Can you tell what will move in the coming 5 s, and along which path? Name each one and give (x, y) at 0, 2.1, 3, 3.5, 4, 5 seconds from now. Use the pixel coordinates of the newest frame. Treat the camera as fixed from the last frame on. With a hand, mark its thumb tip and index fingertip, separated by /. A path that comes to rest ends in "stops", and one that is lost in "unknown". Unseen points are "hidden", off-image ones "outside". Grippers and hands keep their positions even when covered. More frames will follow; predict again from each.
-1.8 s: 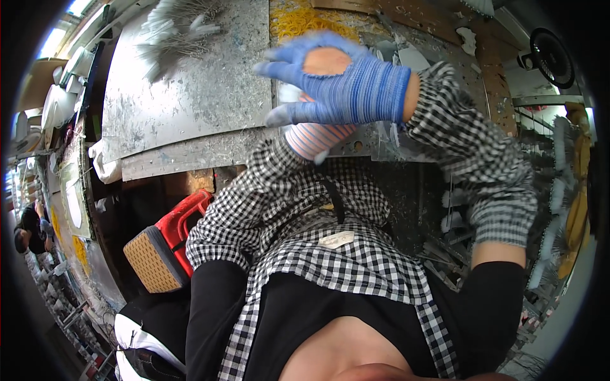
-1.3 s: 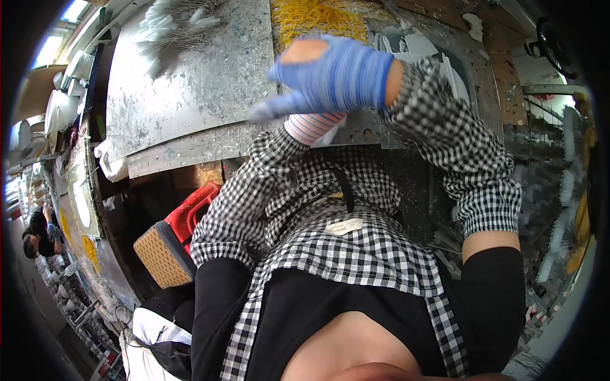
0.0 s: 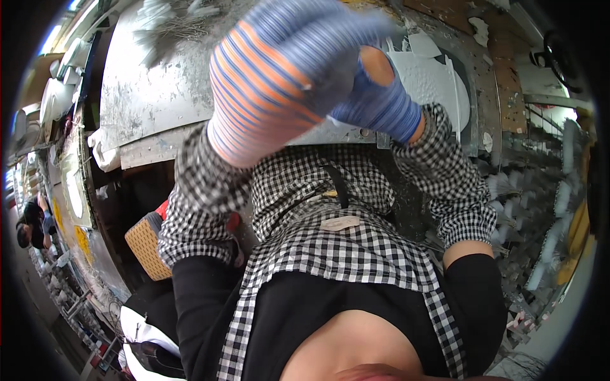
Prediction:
bundle of white-bristled wire brushes: (315, 110) (316, 112) (317, 90) (317, 81) (339, 67) (348, 77)
left hand: (335, 46)/(349, 21) (350, 53)/(364, 45) (341, 105)/(357, 71) (224, 260)/(223, 257) (278, 231)/(278, 228) (278, 208)/(279, 205)
right hand: (309, 97)/(306, 64) (297, 92)/(292, 63) (316, 102)/(310, 84) (312, 78)/(311, 63) (326, 66)/(328, 51) (337, 74)/(339, 58)

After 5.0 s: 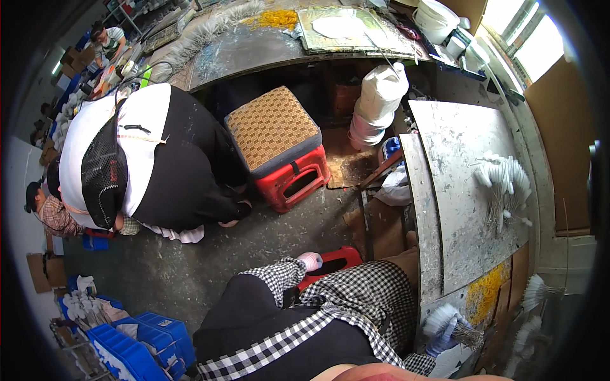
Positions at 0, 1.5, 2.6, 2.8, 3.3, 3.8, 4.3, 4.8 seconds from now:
bundle of white-bristled wire brushes: (452, 326) (464, 309) (456, 309) (452, 307) (449, 311) (462, 327) (456, 342) (450, 356)
left hand: (321, 265)/(321, 262) (306, 263)/(306, 261) (185, 218)/(172, 222) (207, 218)/(206, 220) (293, 240)/(288, 239) (469, 349)/(490, 347) (468, 344)/(473, 347) (468, 345)/(471, 349)
right hand: (454, 320)/(462, 318) (465, 304)/(472, 299) (456, 299)/(463, 296) (456, 302)/(461, 299) (452, 307)/(459, 302) (452, 322)/(459, 309) (443, 312)/(467, 311) (450, 316)/(461, 308)

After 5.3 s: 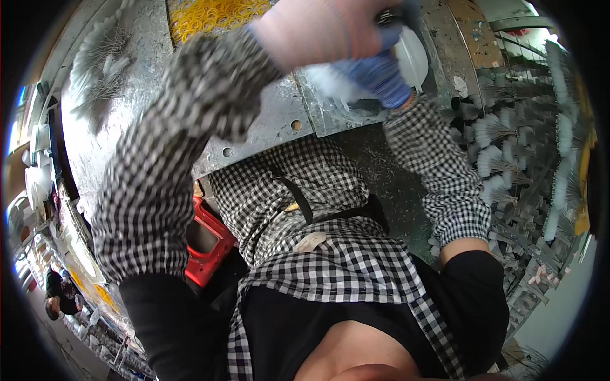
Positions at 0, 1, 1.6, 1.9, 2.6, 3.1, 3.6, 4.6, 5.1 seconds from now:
bundle of white-bristled wire brushes: (343, 72) (349, 54) (346, 58) (341, 59) (352, 62) (348, 66) (351, 57) (106, 118) (100, 115)
left hand: (393, 28)/(405, 17) (415, 21)/(426, 10) (417, 23)/(431, 11) (416, 24)/(428, 12) (423, 29)/(437, 20) (421, 35)/(438, 25) (427, 35)/(452, 23) (152, 125)/(148, 126) (134, 81)/(132, 72)
right hand: (317, 58)/(318, 41) (352, 27)/(358, 9) (360, 27)/(364, 12) (347, 25)/(354, 3) (361, 28)/(376, 16) (365, 26)/(391, 23) (346, 45)/(349, 23) (213, 69)/(208, 61) (183, 49)/(190, 41)

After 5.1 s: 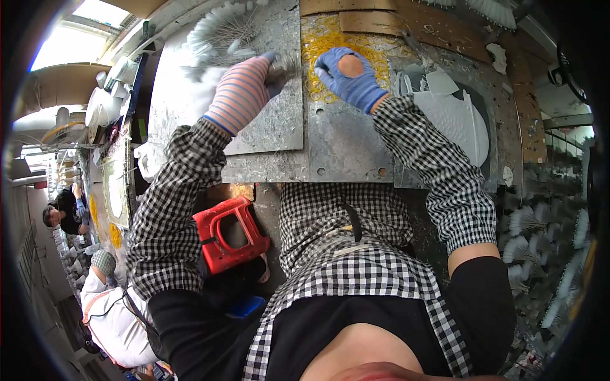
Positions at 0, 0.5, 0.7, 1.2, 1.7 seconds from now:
bundle of white-bristled wire brushes: (238, 84) (303, 94) (314, 97) (351, 110) (359, 117)
yellow rubber band: hidden hidden (396, 47) (380, 44) hidden
left hand: (279, 77)/(277, 69) (336, 67)/(331, 63) (354, 74)/(349, 68) (386, 98)/(386, 88) (378, 97)/(380, 69)
right hand: (317, 73)/(323, 69) (374, 74)/(346, 72) (378, 70)/(368, 38) (389, 22)/(370, 32) (307, 41)/(300, 20)

